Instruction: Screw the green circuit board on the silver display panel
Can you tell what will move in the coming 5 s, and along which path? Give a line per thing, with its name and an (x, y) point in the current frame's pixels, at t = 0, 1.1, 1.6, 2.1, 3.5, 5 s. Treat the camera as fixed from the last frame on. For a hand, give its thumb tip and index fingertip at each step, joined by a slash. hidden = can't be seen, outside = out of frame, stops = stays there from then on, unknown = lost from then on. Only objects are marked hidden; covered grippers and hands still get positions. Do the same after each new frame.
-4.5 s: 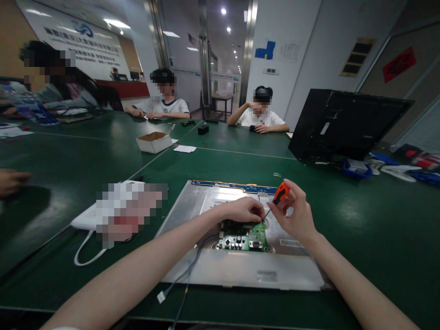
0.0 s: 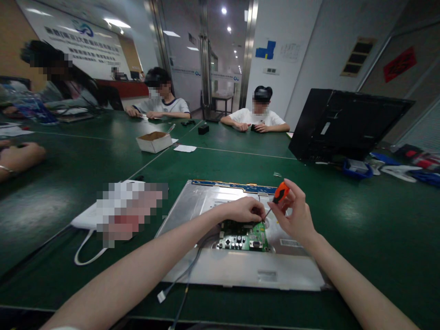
right hand: (271, 203)/(283, 178) (272, 201)/(283, 180) (274, 201)/(283, 182) (275, 202)/(283, 179) (280, 195)/(289, 187) (274, 197)/(270, 192)

